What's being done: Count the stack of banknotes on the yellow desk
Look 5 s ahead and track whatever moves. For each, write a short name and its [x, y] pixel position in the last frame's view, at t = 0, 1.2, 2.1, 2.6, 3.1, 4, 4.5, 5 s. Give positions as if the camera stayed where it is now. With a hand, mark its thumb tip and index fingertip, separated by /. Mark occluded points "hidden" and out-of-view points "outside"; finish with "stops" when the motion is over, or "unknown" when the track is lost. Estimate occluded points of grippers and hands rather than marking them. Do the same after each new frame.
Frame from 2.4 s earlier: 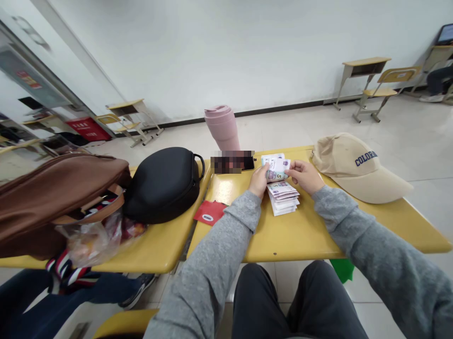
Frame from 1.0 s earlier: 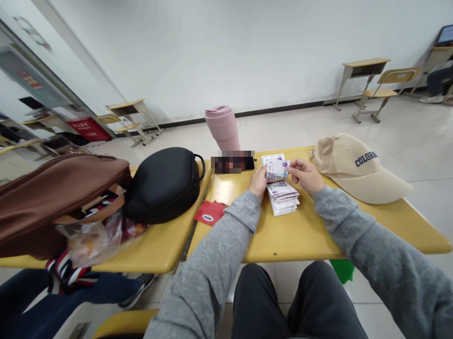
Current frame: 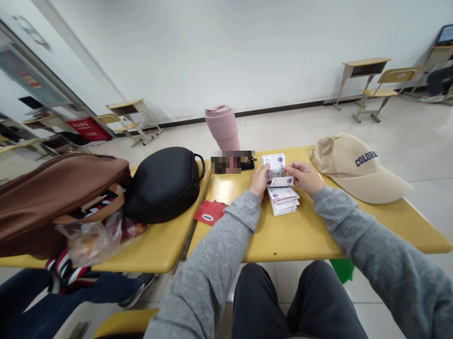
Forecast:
left hand: [271, 163]/[273, 166] [271, 164]/[273, 166] [270, 163]/[272, 166] [271, 163]/[272, 167] [271, 164]/[273, 166] [277, 169]/[276, 166] [272, 164]/[274, 166] [273, 164]/[274, 167]

